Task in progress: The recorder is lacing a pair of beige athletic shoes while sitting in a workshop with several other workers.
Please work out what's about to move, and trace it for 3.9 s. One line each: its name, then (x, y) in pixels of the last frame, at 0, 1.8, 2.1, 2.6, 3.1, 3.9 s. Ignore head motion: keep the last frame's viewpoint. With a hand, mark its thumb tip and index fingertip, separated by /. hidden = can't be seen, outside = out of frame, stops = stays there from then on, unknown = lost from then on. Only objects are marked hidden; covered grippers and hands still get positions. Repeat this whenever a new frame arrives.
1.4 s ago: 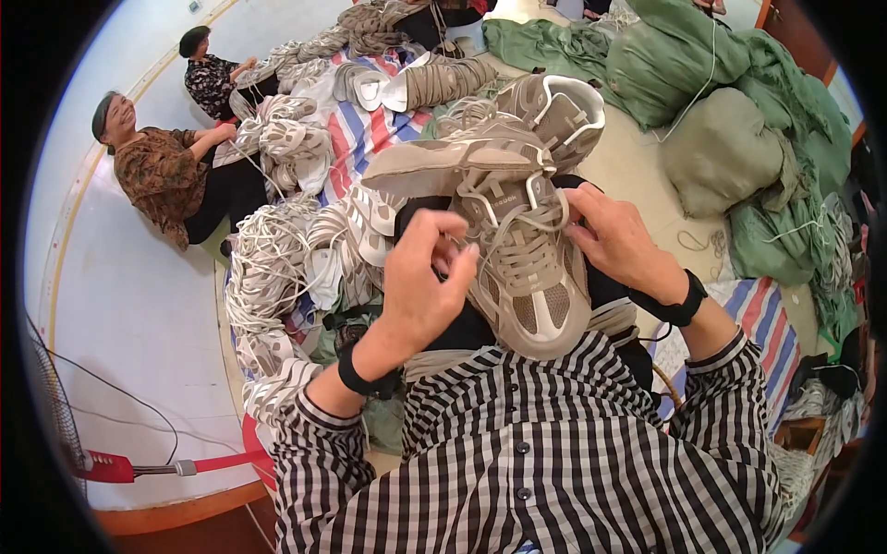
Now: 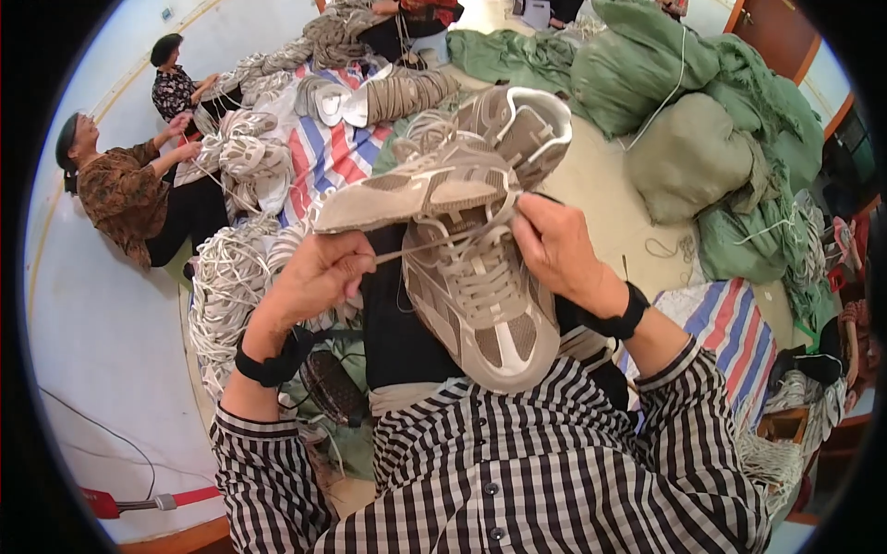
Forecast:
beige shoelace: (464, 241) (478, 248) (481, 250) (481, 253) (482, 251) (479, 241)
left hand: (368, 258)/(367, 271) (422, 267)/(430, 242) (428, 271)/(433, 239) (430, 259)/(435, 236) (414, 245)/(410, 238) (377, 232)/(379, 226)
right hand: (518, 219)/(527, 220) (518, 237)/(516, 230) (535, 224)/(522, 197) (528, 222)/(520, 207) (527, 246)/(522, 241) (550, 193)/(559, 192)

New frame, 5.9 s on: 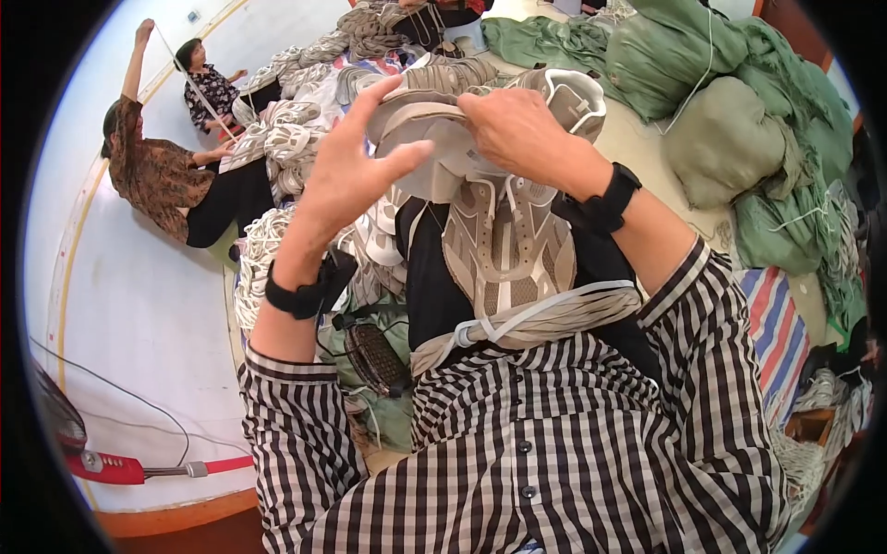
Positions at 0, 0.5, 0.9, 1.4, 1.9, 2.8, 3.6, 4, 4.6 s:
bunch of beige shoe uppers: (499, 187) (494, 170) (490, 165) (495, 174) (516, 174) (521, 194) (532, 176) (532, 160) (533, 175)
left hand: (417, 146)/(398, 80) (395, 104)/(391, 94) (390, 105)/(384, 101) (371, 137)/(370, 130) (391, 201)/(389, 181) (514, 189)/(508, 192) (530, 165)/(532, 161) (521, 171)/(526, 164) (539, 164)/(546, 152)
right hand: (471, 126)/(479, 120) (568, 234)/(542, 193) (562, 213)/(532, 176) (562, 226)/(535, 199) (597, 232)/(572, 193) (590, 219)/(573, 216) (586, 178)/(590, 171) (579, 172)/(585, 168) (559, 143)/(550, 150)

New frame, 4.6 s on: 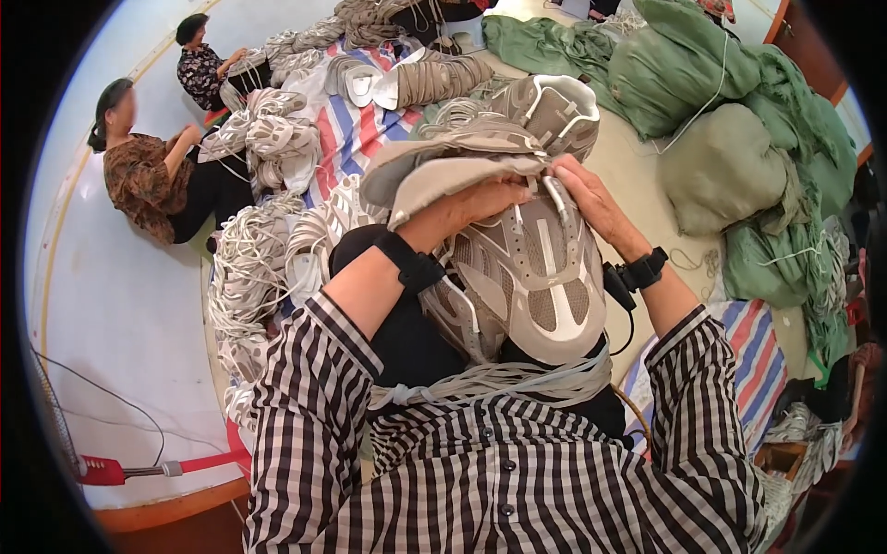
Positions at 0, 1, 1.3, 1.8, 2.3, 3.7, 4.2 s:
beige shoelace: hidden hidden hidden hidden hidden (519, 393) (578, 372)
tied bundle of shoelaces: (492, 382) (492, 382) (492, 382) (492, 382) (521, 371) (506, 362) (498, 359)
left hand: (532, 196)/(542, 182) (377, 193)/(399, 172) (415, 207)/(440, 170) (476, 320)/(491, 300) (475, 387)/(479, 367) (435, 385)/(442, 369) (442, 378)/(445, 365)
right hand: (558, 174)/(547, 179) (568, 180)/(551, 186) (576, 178)/(559, 178) (603, 213)/(596, 201) (578, 379)/(576, 372) (566, 399)/(555, 392) (607, 377)/(604, 372)

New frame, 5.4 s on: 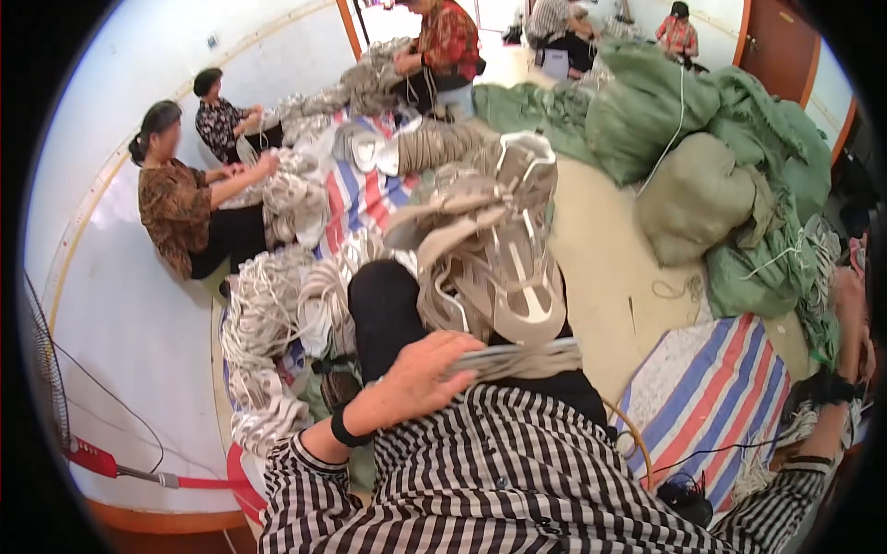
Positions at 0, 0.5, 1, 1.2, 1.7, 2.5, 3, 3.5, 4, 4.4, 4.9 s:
beige shoelace: hidden (513, 337) (440, 296) (440, 294) (440, 301) (459, 346) (468, 342) (512, 285) stops
tied bundle of shoelaces: (506, 361) (473, 361) stops
left hand: (467, 373)/(477, 345) (481, 365)/(501, 327) (223, 320)/(228, 308) (194, 321)/(198, 310) (163, 340)/(166, 329) (218, 377)/(220, 376) (305, 359)/(306, 354) (513, 303)/(500, 285) (516, 310)/(495, 310) stops
right hand: (804, 288)/(804, 284) (531, 343)/(527, 347) (652, 267)/(652, 264) (675, 262)/(667, 253) (686, 249)/(684, 243) (680, 260)/(679, 259) (597, 249)/(594, 249) (532, 279)/(522, 268) stops

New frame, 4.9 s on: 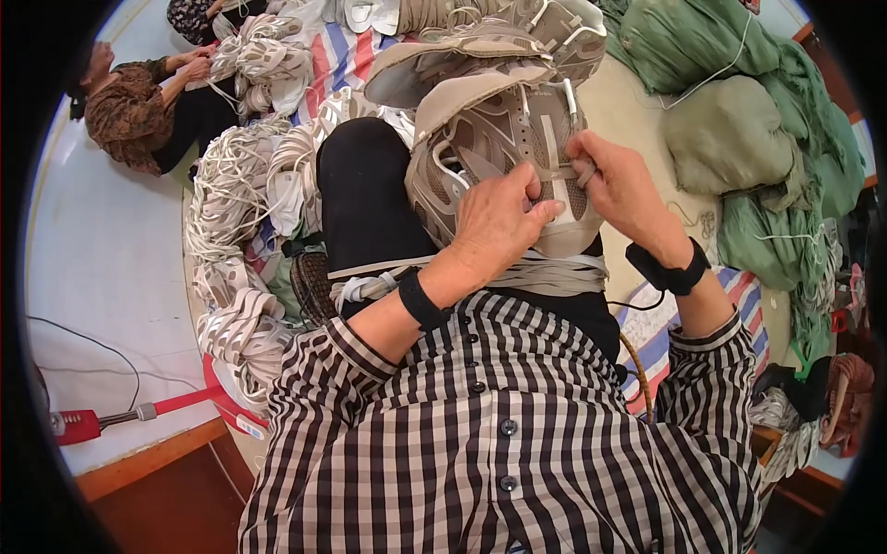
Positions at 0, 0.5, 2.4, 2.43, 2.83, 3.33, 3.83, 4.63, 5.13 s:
bunch of beige shoe uppers: (510, 114) (511, 105) (498, 102) (499, 106) (483, 114) (471, 104) (463, 118) stops
beige shoelace: (557, 173) (544, 170) (373, 218) (377, 218) (432, 208) (512, 177) (515, 187) (527, 185) (527, 184)
left hand: (556, 209)/(527, 199) (542, 193)/(525, 173) (226, 300)/(220, 299) (235, 301)/(230, 299) (314, 240)/(314, 231) (448, 205)/(441, 193) (448, 240)/(448, 225) (446, 228)/(446, 225) (443, 227)/(442, 226)
right hand: (583, 169)/(575, 153) (567, 165)/(566, 149) (569, 135)/(561, 154) (566, 140)/(563, 153) (582, 143)/(580, 154) (588, 141)/(579, 147) (592, 144)/(585, 144) (608, 133)/(599, 144) (619, 128)/(604, 132)

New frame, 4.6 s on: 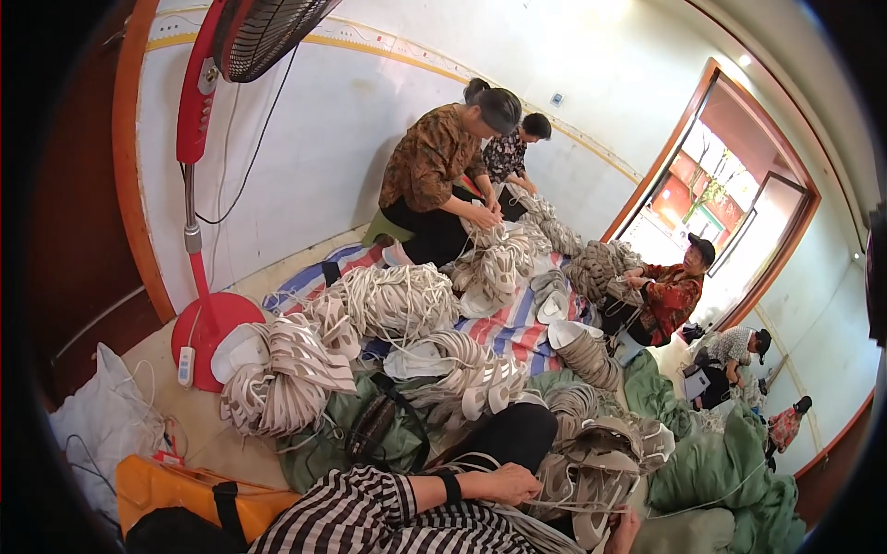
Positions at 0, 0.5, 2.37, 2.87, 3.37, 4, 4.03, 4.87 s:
beige shoelace: (575, 508) (577, 508) (528, 461) (520, 462) (517, 460) (587, 505) (588, 507) (573, 493)
left hand: (527, 496)/(526, 495) (526, 494)/(524, 493) (438, 393)/(440, 390) (404, 384)/(407, 379) (401, 398)/(402, 395) (547, 493)/(565, 485) (549, 494)/(566, 486) (519, 470)/(525, 463)

